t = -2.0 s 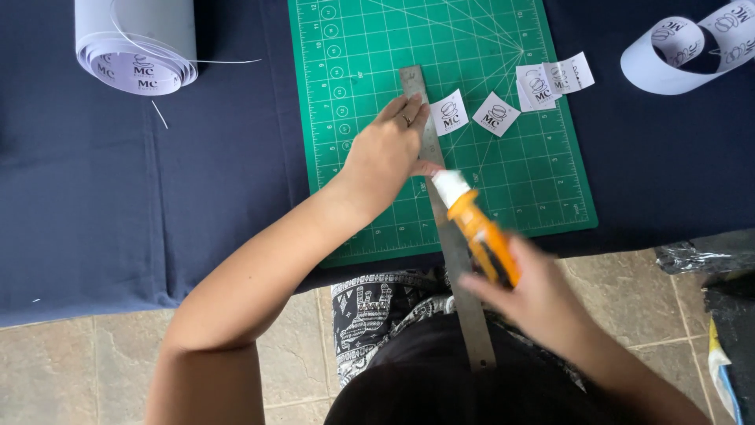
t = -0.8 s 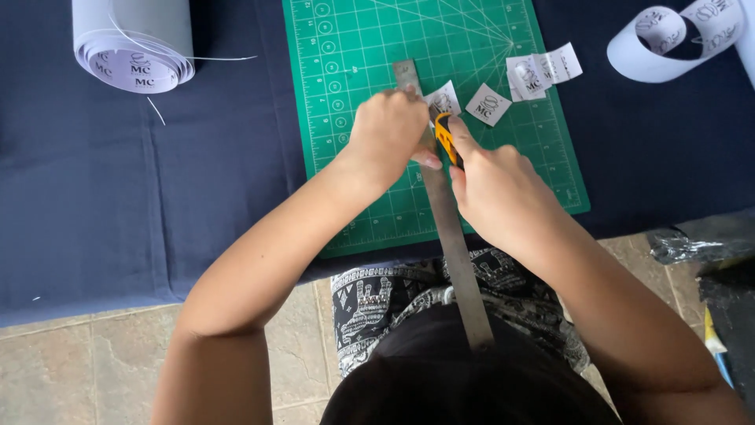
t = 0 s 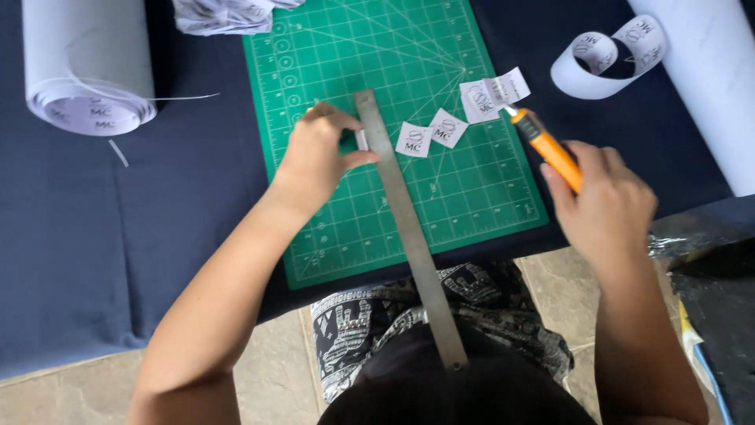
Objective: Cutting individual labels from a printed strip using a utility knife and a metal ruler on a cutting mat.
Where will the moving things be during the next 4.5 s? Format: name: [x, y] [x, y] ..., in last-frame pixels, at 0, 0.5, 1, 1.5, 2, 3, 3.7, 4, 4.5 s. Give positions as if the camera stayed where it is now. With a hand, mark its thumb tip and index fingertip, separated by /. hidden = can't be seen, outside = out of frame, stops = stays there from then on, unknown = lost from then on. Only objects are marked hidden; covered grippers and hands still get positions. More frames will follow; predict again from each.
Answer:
orange and black utility knife: [552, 153] [521, 158] stops
printed label strip: [606, 61] [606, 61] [606, 61] [606, 61] [606, 61] [606, 61] [648, 49] [552, 15] [485, 50]
square MC label: [413, 141] [413, 141] [421, 149] [443, 146] [451, 136] [417, 88] hidden hidden hidden
square MC label: [446, 128] [446, 128] [446, 128] [448, 126] [460, 124] [419, 46] hidden hidden hidden
small bunch of cut labels: [492, 94] [492, 94] [471, 100] [470, 117] [474, 114] [418, 2] outside stops
square MC label: [361, 139] [336, 139] [421, 135] hidden hidden hidden hidden hidden hidden
left hand: [373, 163]/[358, 129] [335, 140]/[322, 123] [427, 171]/[420, 118] [449, 164]/[451, 92] [458, 146]/[453, 111] [422, 60]/[423, 3] outside outside [501, 25]/outside
right hand: [545, 169]/[566, 150] [512, 108]/[528, 61] [474, 130]/[465, 75] [482, 137]/[477, 107] [480, 136]/[475, 110] [466, 70]/[464, 49] [562, 56]/[588, 11] [543, 23]/outside [474, 101]/[502, 22]

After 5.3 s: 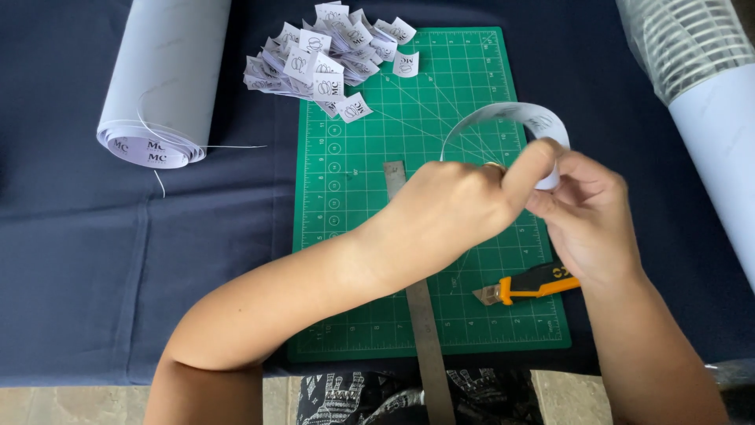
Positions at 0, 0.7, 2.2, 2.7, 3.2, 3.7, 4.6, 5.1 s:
metal ruler: [418, 295] [418, 295] [418, 295] [418, 295] [418, 295] [418, 295] [462, 305] [434, 284]
printed label strip: [510, 113] [524, 148] [460, 55] [439, 51] [417, 67] [370, 186] [314, 208] [319, 210]
left hand: [486, 169]/[529, 164] [440, 151]/[454, 146] unknown
right hand: [523, 197]/[532, 177] [637, 151]/[651, 162] [649, 136]/[642, 124] [605, 152]/[636, 101] [608, 144]/[626, 138] [533, 161]/[539, 160] [478, 397]/[466, 387] [451, 384]/[453, 399]

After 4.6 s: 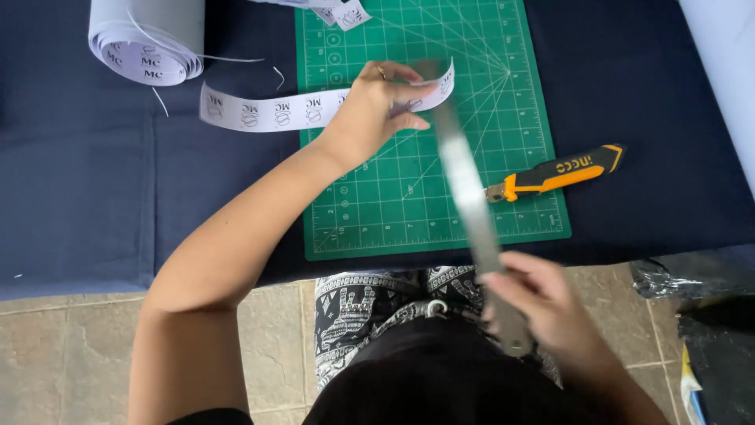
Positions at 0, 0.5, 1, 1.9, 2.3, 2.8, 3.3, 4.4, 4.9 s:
orange and black utility knife: [557, 174] [557, 174] [557, 174] [557, 174] [557, 174] [559, 170] [464, 145] [448, 147] [512, 163]
metal ruler: [472, 207] [443, 187] [436, 201] stops
printed label strip: [323, 110] [326, 120] [333, 119] [333, 123] [332, 123] [334, 121] [333, 122] [336, 119] [318, 121]
left hand: [421, 131]/[435, 90] [417, 134]/[415, 135] [435, 190]/[426, 106] [429, 196]/[419, 111] [430, 195]/[418, 111] [428, 192]/[415, 113] [427, 193]/[419, 112] [431, 187]/[422, 109] [433, 193]/[417, 111]
right hand: [488, 282]/[476, 278] [463, 273]/[465, 288] [445, 281]/[453, 301] [435, 283]/[447, 307] [476, 266]/[468, 274] [572, 186]/[563, 147] [481, 159]/[465, 111] [466, 163]/[446, 132] [496, 193]/[508, 127]

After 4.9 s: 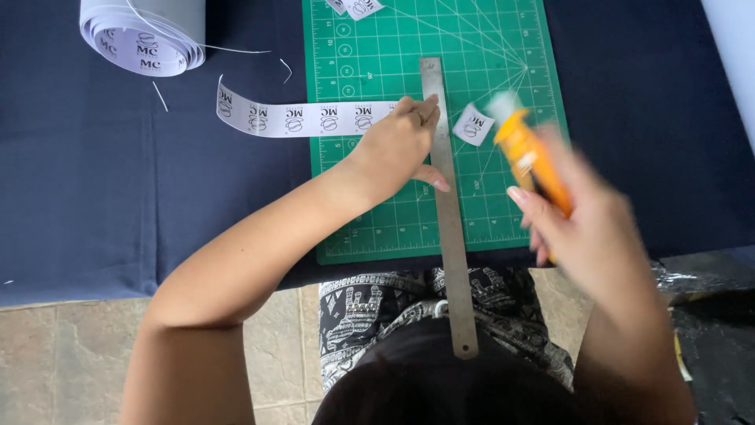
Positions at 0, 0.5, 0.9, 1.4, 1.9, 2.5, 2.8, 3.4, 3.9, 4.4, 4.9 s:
orange and black utility knife: [534, 169] [562, 201] [538, 252] [499, 261] [518, 261] [515, 259] [509, 256] [488, 134] [478, 137] [517, 196] [550, 100]
metal ruler: [448, 208] [490, 196] [492, 194] [455, 193] [465, 193] stops
printed label strip: [323, 119] [375, 121] stops
left hand: [442, 194]/[427, 109] [495, 163]/[493, 108] [454, 149]/[447, 119] [475, 185]/[456, 91] [471, 200]/[446, 105] stops
right hand: [517, 200]/[530, 131] [526, 223]/[539, 211] [498, 287]/[518, 271] [467, 306]/[477, 277] [484, 301]/[496, 280] [483, 298]/[493, 279] [483, 288]/[489, 272] [491, 154]/[492, 100] [484, 168]/[483, 114] [498, 229]/[525, 179] [503, 115]/[535, 105]

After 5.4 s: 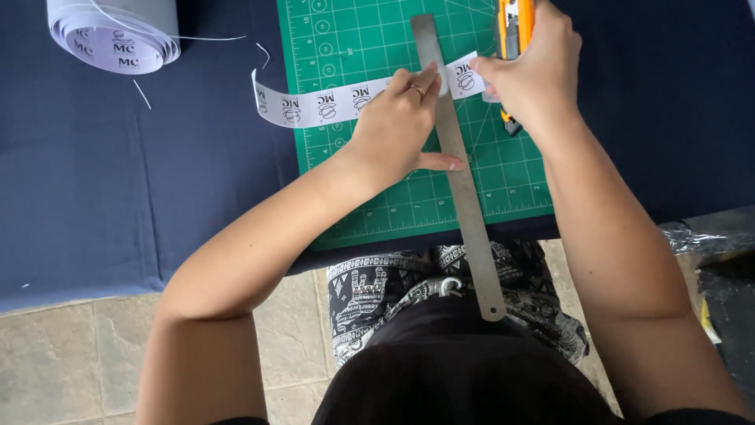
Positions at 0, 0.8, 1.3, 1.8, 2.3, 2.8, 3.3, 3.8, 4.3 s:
orange and black utility knife: [514, 41] [465, 92] [465, 93] [470, 117] [562, 72] [564, 45] [524, 213] [498, 233] [515, 238]
metal ruler: [458, 169] [458, 168] [457, 168] [457, 168] [457, 168] [460, 165] [463, 164] [456, 183] [462, 187]
printed label strip: [361, 99] [361, 100] [360, 99] [361, 99] [344, 102] [349, 104] [367, 112] [382, 107] [382, 106]
square MC label: hidden hidden hidden [466, 76] [466, 76] [495, 74] stops
left hand: [460, 176]/[429, 80] [461, 176]/[434, 77] [461, 177]/[435, 71] [459, 177]/[433, 73] [462, 171]/[433, 76] [467, 165]/[444, 79] [444, 139]/[399, 82] [466, 173]/[438, 79] [468, 181]/[430, 88]
right hand: [465, 58]/[510, 24] [470, 118]/[468, 62] [473, 119]/[467, 64] [483, 145]/[472, 90] [512, 91]/[547, 87] [511, 64]/[557, 53] [494, 231]/[510, 230] [466, 270]/[482, 243] [484, 273]/[490, 235]

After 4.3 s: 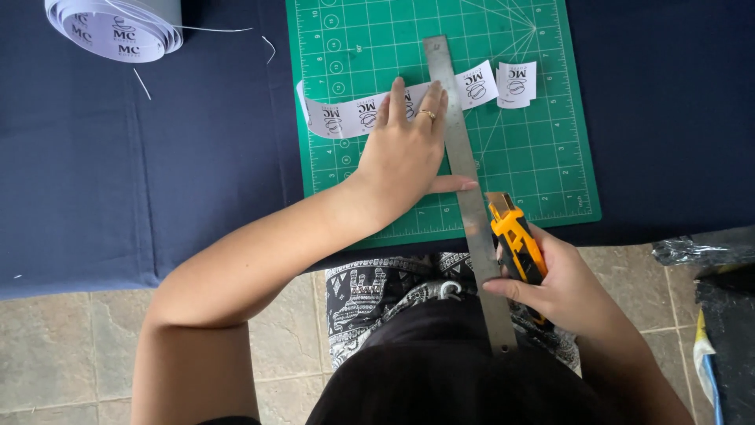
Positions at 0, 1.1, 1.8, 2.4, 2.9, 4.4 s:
orange and black utility knife: [520, 250] [529, 248] [494, 111] [495, 115] [495, 124] [497, 258]
metal ruler: [468, 196] [471, 196] [473, 195] [472, 193] [472, 191] [452, 196]
left hand: [474, 189]/[440, 92] [476, 191]/[441, 91] [473, 195]/[442, 92] [468, 199]/[445, 84] [469, 197]/[443, 87] [460, 196]/[422, 101]
right hand: [487, 285]/[494, 246] [498, 276]/[509, 250] [492, 128]/[487, 69] [487, 128]/[479, 73] [487, 128]/[474, 84] [467, 300]/[476, 265]

